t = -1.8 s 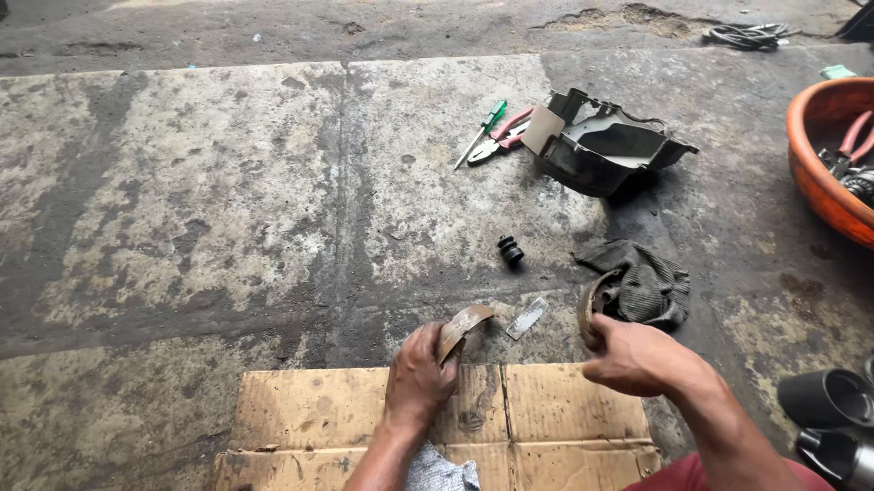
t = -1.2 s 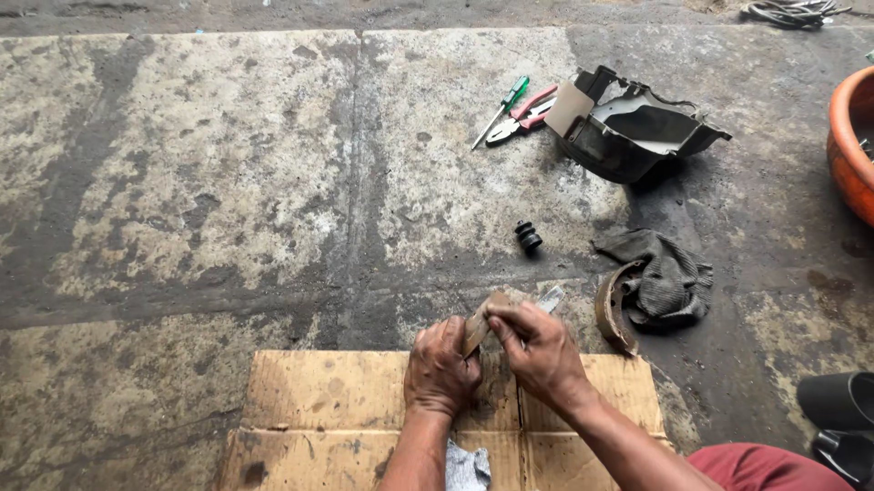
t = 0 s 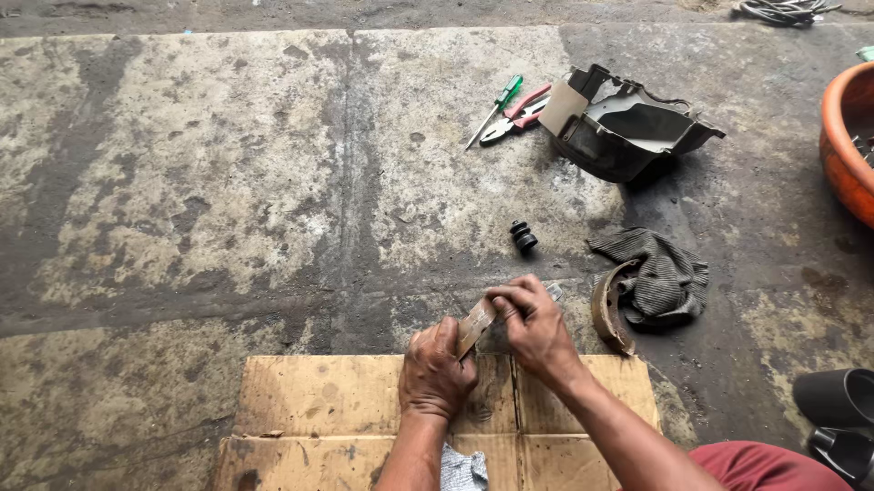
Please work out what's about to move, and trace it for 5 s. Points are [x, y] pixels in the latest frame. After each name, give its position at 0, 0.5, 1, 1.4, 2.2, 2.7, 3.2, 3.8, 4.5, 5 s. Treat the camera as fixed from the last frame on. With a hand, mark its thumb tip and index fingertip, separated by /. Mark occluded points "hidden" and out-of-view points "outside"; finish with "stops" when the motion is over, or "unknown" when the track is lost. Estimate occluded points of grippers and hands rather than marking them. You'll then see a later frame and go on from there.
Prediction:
small dark piece of sandpaper: [497, 303] [482, 317] [488, 317] [493, 304] [506, 300] [510, 293] [512, 292] [483, 318] [493, 297] [490, 306]
right hand: [506, 298]/[493, 292] [493, 305]/[481, 299] [492, 301]/[481, 296] [505, 301]/[494, 294] [514, 298]/[505, 294] [515, 305]/[506, 304] [505, 300]/[500, 298] [487, 303]/[477, 299] [506, 303]/[486, 296] [487, 299]/[481, 292]

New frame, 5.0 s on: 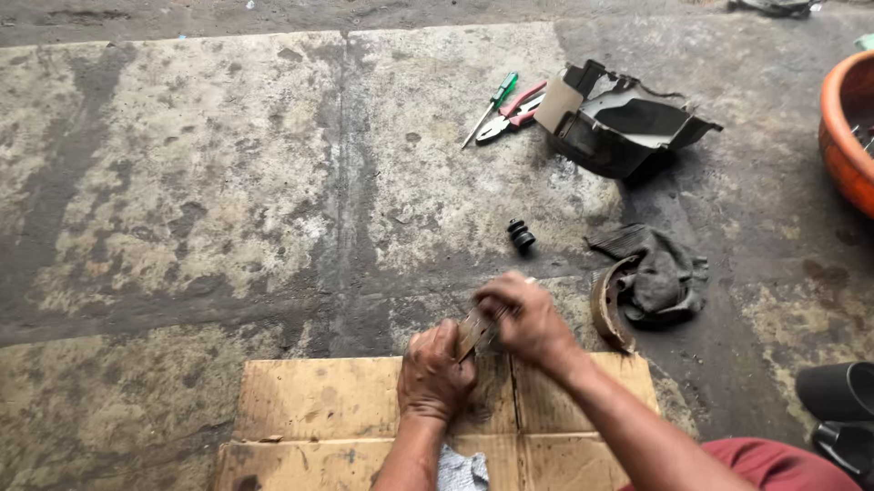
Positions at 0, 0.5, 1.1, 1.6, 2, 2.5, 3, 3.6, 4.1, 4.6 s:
small dark piece of sandpaper: [489, 307] [486, 311] [503, 310] [488, 324] [502, 300] [503, 309] [506, 313] [479, 352] [489, 320] [486, 322]
left hand: [462, 340]/[458, 339] [465, 345]/[459, 343] [468, 350]/[466, 343] [465, 343]/[462, 341] [460, 355]/[459, 348] [466, 358]/[461, 347] [471, 356]/[464, 345] [479, 348]/[469, 345] [473, 356]/[462, 347] [472, 355]/[463, 350]
right hand: [485, 300]/[480, 294] [502, 307]/[489, 296] [494, 312]/[481, 310] [500, 322]/[489, 326] [490, 312]/[483, 309] [496, 312]/[489, 309] [495, 319]/[486, 316] [481, 340]/[474, 337] [491, 315]/[486, 312] [474, 325]/[468, 322]

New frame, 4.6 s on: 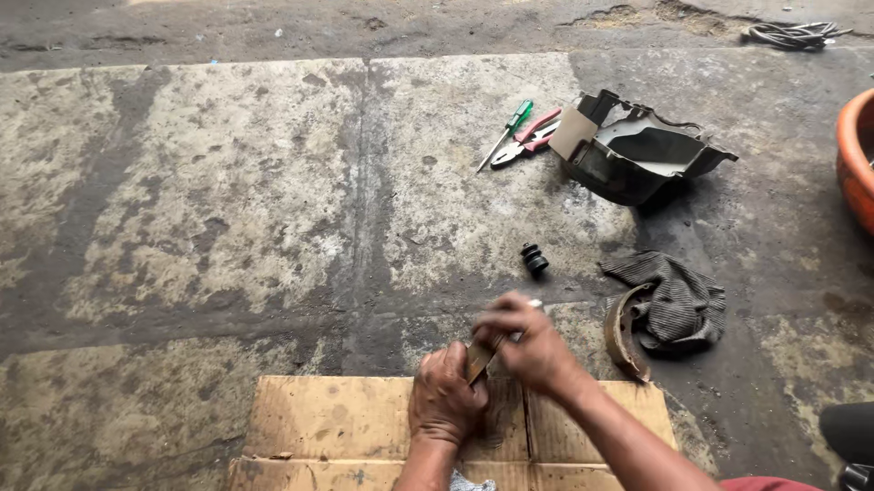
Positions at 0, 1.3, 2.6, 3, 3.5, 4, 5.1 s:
curved brake shoe with tan lining: [479, 355] hidden [490, 335] [486, 336] [488, 337] [486, 335] [481, 349]
small dark piece of sandpaper: [490, 334] [482, 365] [516, 301] [508, 298] hidden hidden hidden
right hand: [478, 338]/[473, 335] [483, 351]/[476, 341] [509, 300]/[509, 298] [496, 308]/[497, 300] [505, 301]/[508, 313] [476, 320]/[486, 321] [492, 302]/[497, 315]

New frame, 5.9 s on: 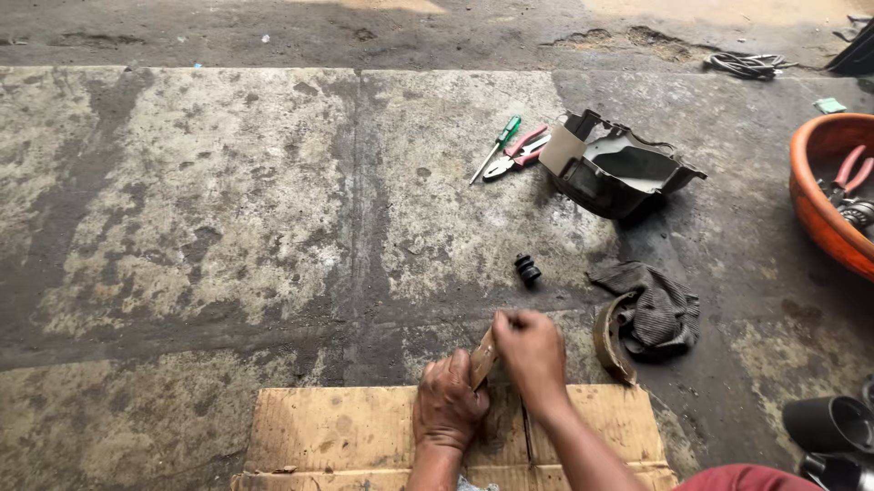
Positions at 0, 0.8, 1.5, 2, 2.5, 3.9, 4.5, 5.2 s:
curved brake shoe with tan lining: [482, 357] [489, 368] [495, 349] [505, 345] [542, 384] [494, 323] [553, 354] [527, 332]
light checked rag: [475, 486] [502, 427] [526, 375] [582, 264] [548, 315] [525, 443] stops
small dark piece of sandpaper: hidden [511, 353] hidden hidden hidden [530, 301] [559, 283] hidden
left hand: [476, 373]/[471, 368] [482, 370]/[471, 366] [487, 374]/[474, 383] [485, 372]/[478, 370] [575, 403]/[539, 369] [477, 312]/[490, 308] [547, 349]/[552, 350] [523, 333]/[539, 332]
right hand: [498, 313]/[503, 321] [509, 342]/[500, 331] [543, 388]/[535, 369] [556, 294]/[554, 288] [556, 317]/[544, 295] [530, 322]/[525, 306] [554, 302]/[547, 295] [543, 318]/[545, 314]

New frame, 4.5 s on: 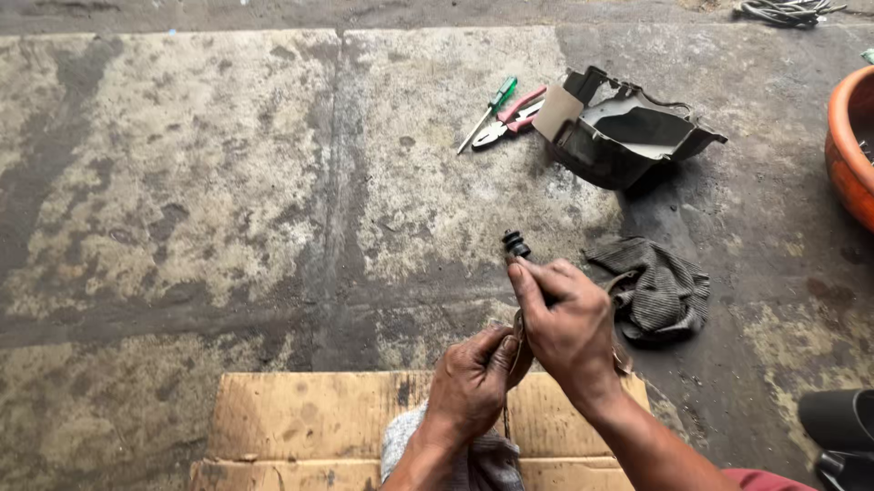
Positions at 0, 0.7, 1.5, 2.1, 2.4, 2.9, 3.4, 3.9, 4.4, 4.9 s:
curved brake shoe with tan lining: [519, 349] [491, 324] [473, 317] [486, 327] [483, 330] [467, 330] [488, 345] [464, 335] [461, 339] [381, 318]
small dark piece of sandpaper: [526, 270] hidden hidden hidden hidden hidden [500, 305] hidden hidden hidden
left hand: [511, 344]/[519, 344] [485, 325]/[505, 324] [472, 305]/[493, 314] [484, 313]/[502, 309] [485, 316]/[499, 320] [458, 315]/[477, 318] [479, 311]/[488, 309] [454, 320]/[463, 311] [453, 317]/[471, 316] [366, 291]/[380, 286]
right hand: [518, 292]/[514, 283] [497, 312]/[502, 307] [480, 331]/[485, 320] [488, 334]/[489, 329] [490, 330]/[496, 343] [473, 332]/[473, 323] [490, 312]/[485, 294] [476, 351]/[475, 338] [468, 341]/[466, 329] [484, 398]/[492, 378]

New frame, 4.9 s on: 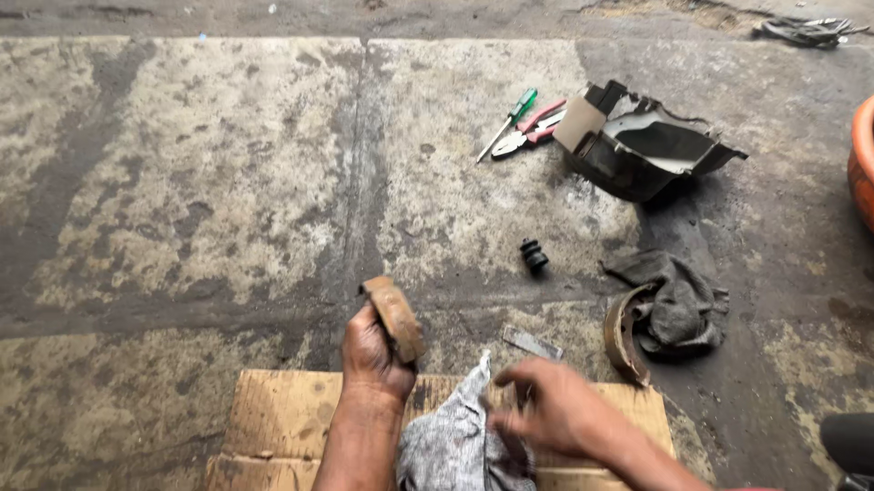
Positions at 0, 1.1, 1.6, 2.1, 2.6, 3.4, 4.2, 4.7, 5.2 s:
curved brake shoe with tan lining: [393, 318] [455, 340] [465, 345] [477, 351] [476, 352] [473, 348] [471, 353] stops
small dark piece of sandpaper: hidden [546, 317] [528, 307] [508, 334] [508, 332] [496, 305] [486, 322] [485, 346] [488, 338]
left hand: [379, 291]/[393, 287] [450, 328]/[472, 322] [458, 325]/[474, 329] [467, 326]/[483, 336] [464, 320]/[483, 332] [467, 320]/[483, 332] [467, 321]/[488, 337] [464, 322]/[487, 327] [465, 317]/[483, 329]
right hand: [493, 400]/[501, 380] [518, 338]/[522, 336] [520, 328]/[517, 331] [495, 327]/[501, 328] [491, 337]/[496, 329] [495, 326]/[486, 308] [485, 326]/[472, 306] [483, 347]/[467, 326] [480, 333]/[470, 317]

